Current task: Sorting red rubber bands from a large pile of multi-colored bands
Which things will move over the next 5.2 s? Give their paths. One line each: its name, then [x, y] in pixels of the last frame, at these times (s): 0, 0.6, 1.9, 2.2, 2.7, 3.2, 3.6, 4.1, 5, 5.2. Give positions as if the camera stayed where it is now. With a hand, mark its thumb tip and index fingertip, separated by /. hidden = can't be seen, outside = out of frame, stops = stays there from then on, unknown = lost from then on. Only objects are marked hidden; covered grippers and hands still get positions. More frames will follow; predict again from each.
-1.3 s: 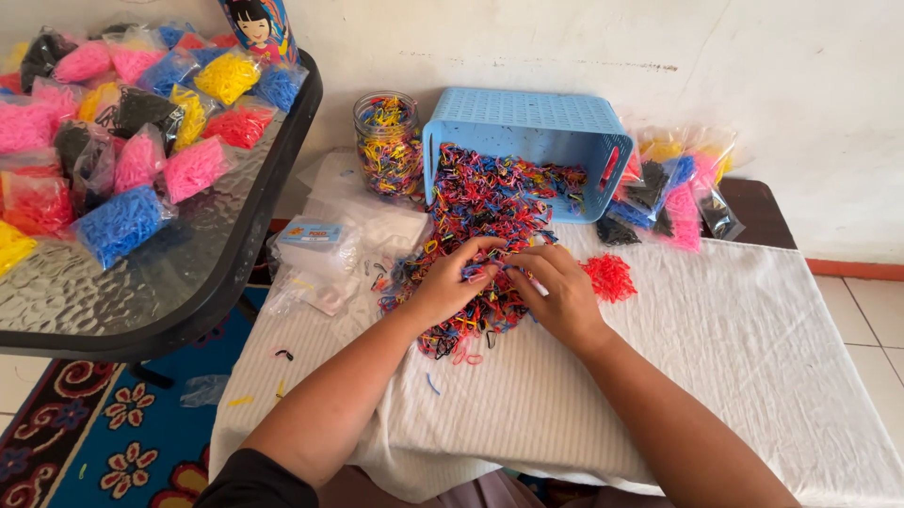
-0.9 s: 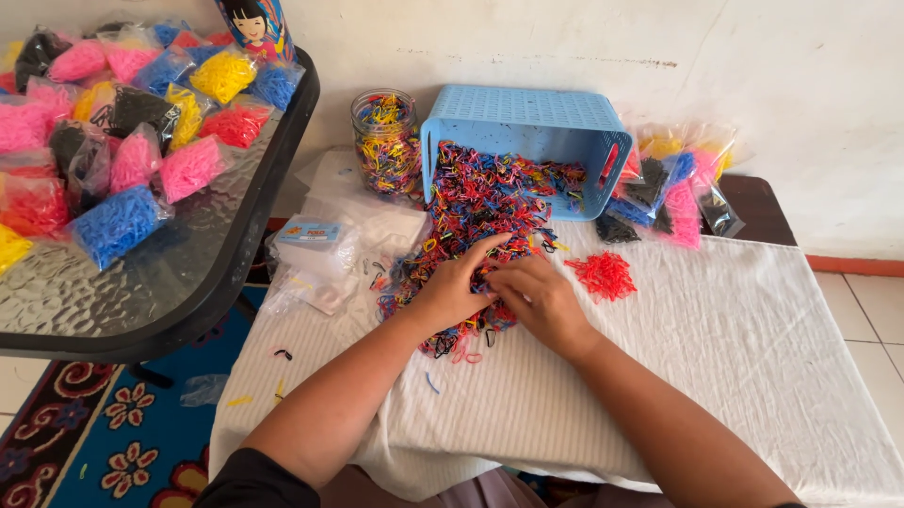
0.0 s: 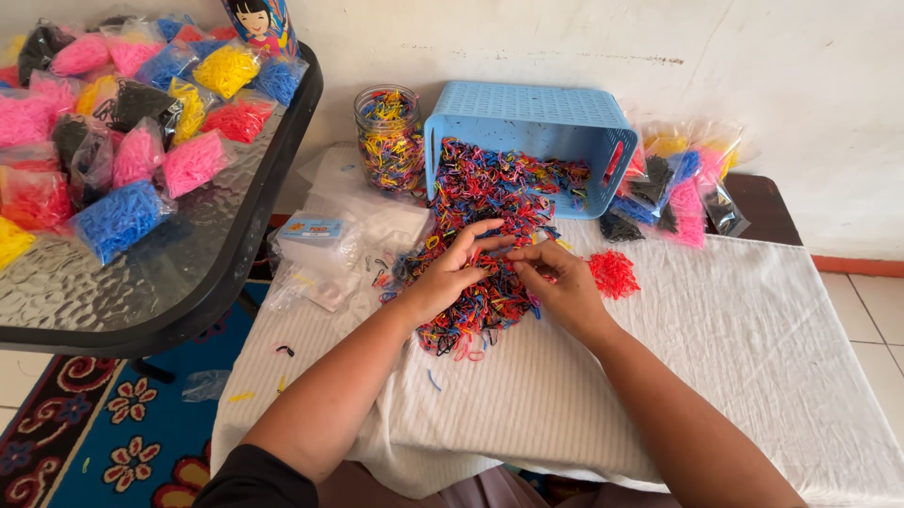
red rubber band: [503, 257] [493, 266] [506, 258] [510, 257] [510, 259] [596, 256] hidden hidden hidden hidden
left hand: [482, 273]/[503, 221] [494, 281]/[514, 218] [495, 256]/[493, 258] [504, 272]/[504, 257] [502, 265]/[497, 266] [480, 251]/[489, 254] [499, 266]/[501, 259] [486, 280]/[497, 255] [496, 271]/[502, 256] [500, 270]/[503, 255]
right hand: [516, 268]/[512, 255] [499, 275]/[497, 263] [515, 261]/[515, 255] [515, 261]/[515, 255] [517, 261]/[518, 254] [601, 253]/[604, 247] [603, 249]/[604, 239] [515, 284]/[512, 272] [500, 282]/[496, 268] [510, 269]/[507, 263]

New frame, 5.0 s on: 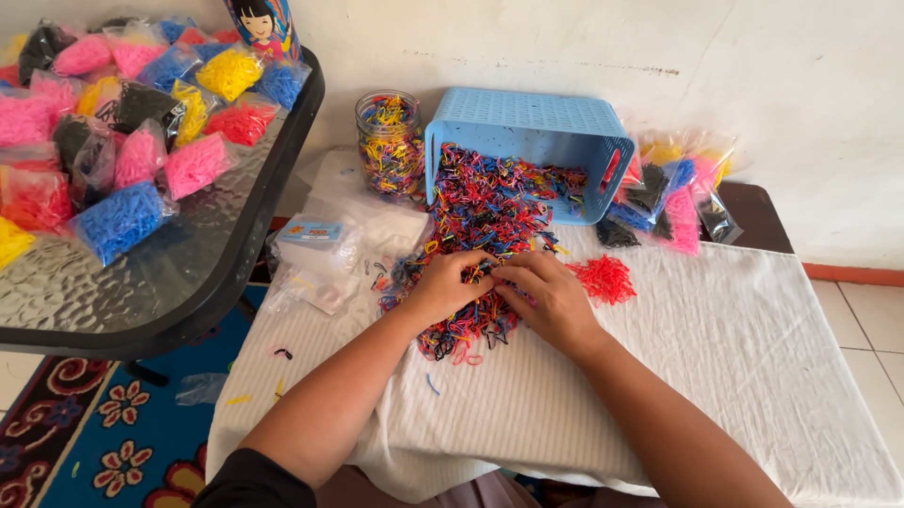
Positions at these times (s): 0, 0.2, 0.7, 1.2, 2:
right hand: [499, 287]/[495, 273] [509, 275]/[507, 268] [526, 264]/[514, 259] [508, 276]/[507, 265] [521, 268]/[522, 263]

